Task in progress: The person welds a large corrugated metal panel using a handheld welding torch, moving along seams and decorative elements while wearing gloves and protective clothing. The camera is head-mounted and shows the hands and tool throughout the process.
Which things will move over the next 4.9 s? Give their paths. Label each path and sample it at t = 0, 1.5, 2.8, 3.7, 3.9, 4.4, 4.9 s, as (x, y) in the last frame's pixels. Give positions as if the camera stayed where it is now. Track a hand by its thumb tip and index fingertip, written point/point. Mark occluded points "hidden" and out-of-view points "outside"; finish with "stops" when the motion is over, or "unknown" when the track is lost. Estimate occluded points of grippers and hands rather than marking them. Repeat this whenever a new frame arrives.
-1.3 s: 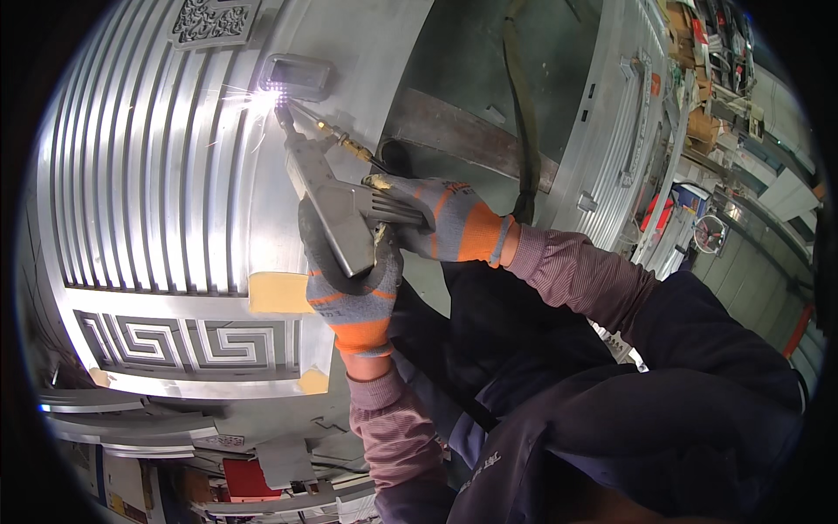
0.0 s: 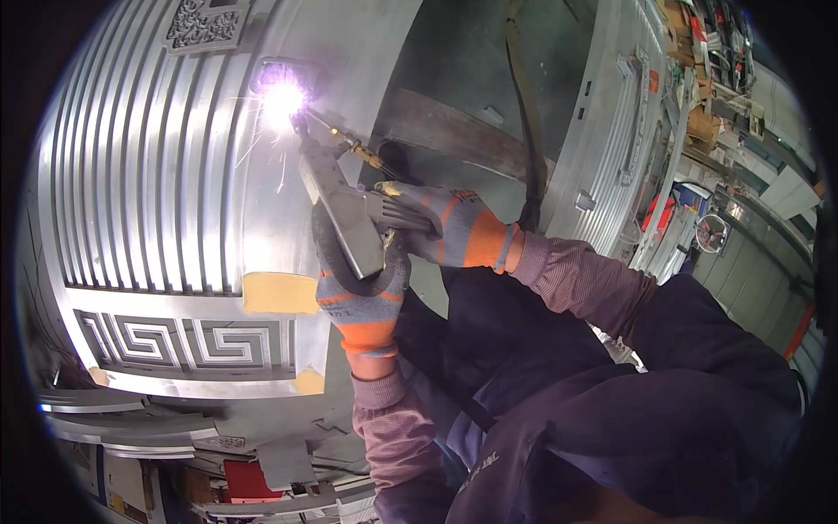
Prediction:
silver handheld welding torch: (343, 210) (367, 212) (418, 149) (402, 143) (403, 140) (407, 141) (403, 149)
left hand: (395, 240)/(321, 206) (419, 248)/(350, 213) (448, 322)/(439, 312) (431, 315)/(423, 310) (434, 313)/(427, 308) (439, 315)/(433, 312) (437, 321)/(431, 315)
right hand: (409, 238)/(392, 187) (427, 250)/(413, 192) (457, 178)/(417, 164) (436, 172)/(392, 160) (439, 170)/(402, 154) (423, 174)/(410, 155) (422, 178)/(410, 165)

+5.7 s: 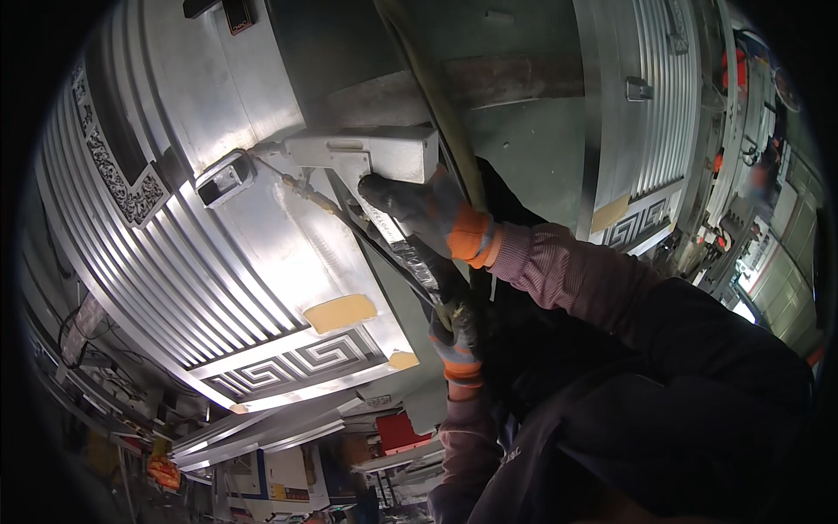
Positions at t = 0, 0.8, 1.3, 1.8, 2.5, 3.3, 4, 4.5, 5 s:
silver handheld welding torch: (354, 155) (357, 148) (354, 155) (356, 163) (376, 154) (359, 146) (358, 150) (362, 157) (343, 206)
left hand: (464, 308)/(466, 296) (464, 306)/(463, 286) (465, 306)/(468, 291) (469, 306)/(472, 291) (488, 305)/(479, 288) (465, 301)/(471, 290) (472, 301)/(468, 288) (477, 302)/(476, 291) (506, 304)/(495, 291)
right hand: (382, 199)/(364, 167) (387, 188)/(365, 164) (377, 198)/(362, 173) (380, 200)/(360, 184) (402, 194)/(383, 167) (386, 185)/(367, 161) (381, 192)/(364, 167) (412, 160)/(371, 175) (390, 267)/(373, 206)

